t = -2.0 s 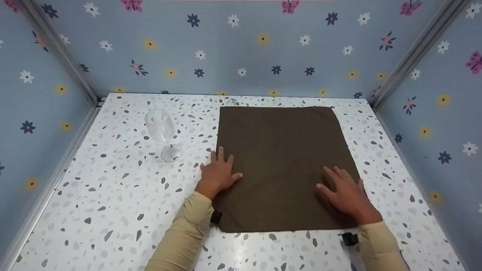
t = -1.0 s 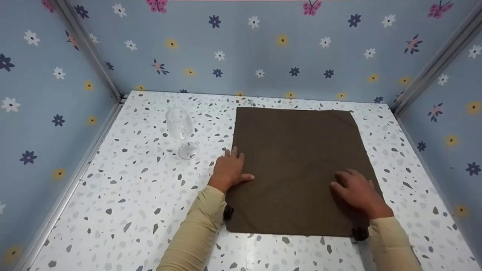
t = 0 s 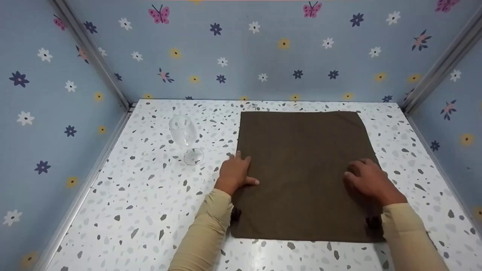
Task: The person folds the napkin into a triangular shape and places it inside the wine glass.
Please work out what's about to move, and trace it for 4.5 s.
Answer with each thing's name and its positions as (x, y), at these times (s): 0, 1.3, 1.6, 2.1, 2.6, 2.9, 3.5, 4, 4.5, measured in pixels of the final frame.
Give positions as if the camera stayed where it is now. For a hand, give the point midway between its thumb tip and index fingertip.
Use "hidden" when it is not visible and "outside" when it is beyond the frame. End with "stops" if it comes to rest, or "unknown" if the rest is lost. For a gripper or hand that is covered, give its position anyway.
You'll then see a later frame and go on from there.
right hand: (342, 166) (346, 153) (347, 156) (350, 153) (350, 148) (351, 146) (350, 147) (350, 145) (353, 138)

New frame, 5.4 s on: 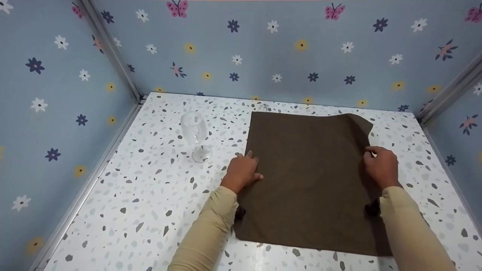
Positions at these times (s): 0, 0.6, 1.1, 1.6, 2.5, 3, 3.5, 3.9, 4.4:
right hand: (361, 147) (357, 148) (359, 144) (360, 145) (357, 147) (353, 149) (358, 146) (356, 147) (346, 148)

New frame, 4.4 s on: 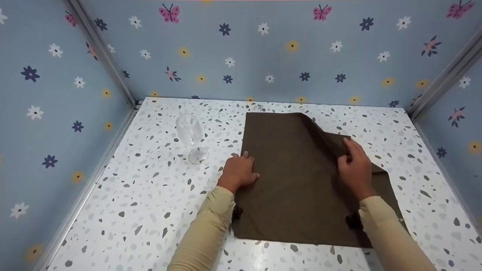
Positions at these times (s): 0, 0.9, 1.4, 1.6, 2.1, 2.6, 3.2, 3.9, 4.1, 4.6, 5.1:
brown cloth napkin: (306, 181) (306, 182) (305, 185) (304, 184) (302, 186) (301, 186) (300, 188) stops
right hand: (339, 144) (319, 159) (310, 165) (308, 169) (305, 175) (305, 176) (301, 177) (293, 179) (291, 179) (286, 181) (279, 186)

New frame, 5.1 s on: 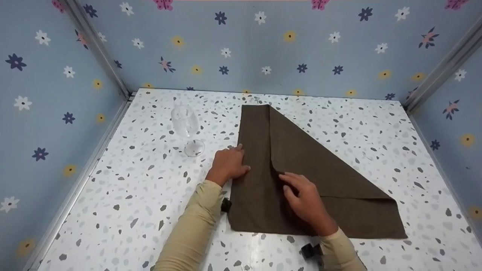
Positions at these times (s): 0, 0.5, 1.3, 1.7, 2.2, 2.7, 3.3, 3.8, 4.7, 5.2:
right hand: (276, 178) (272, 182) (270, 184) (266, 187) (262, 191) (259, 191) (254, 197) (251, 199) (245, 205) (242, 209)

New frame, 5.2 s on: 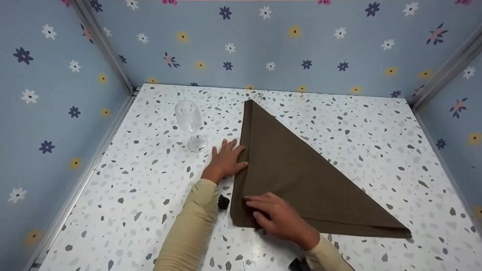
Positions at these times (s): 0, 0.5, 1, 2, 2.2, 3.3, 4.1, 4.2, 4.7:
right hand: (244, 204) (241, 208) (238, 210) (233, 213) (232, 215) (229, 222) (228, 224) stops

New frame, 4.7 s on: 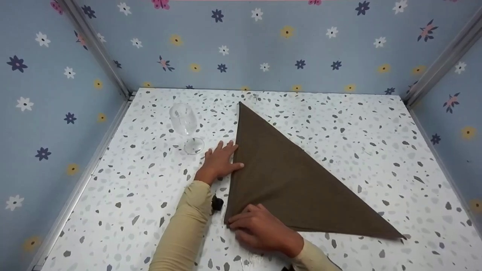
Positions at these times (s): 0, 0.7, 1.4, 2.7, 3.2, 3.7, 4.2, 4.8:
right hand: (227, 227) (238, 212) (256, 198) (288, 186) (303, 185) (302, 185) (306, 182) (309, 186)

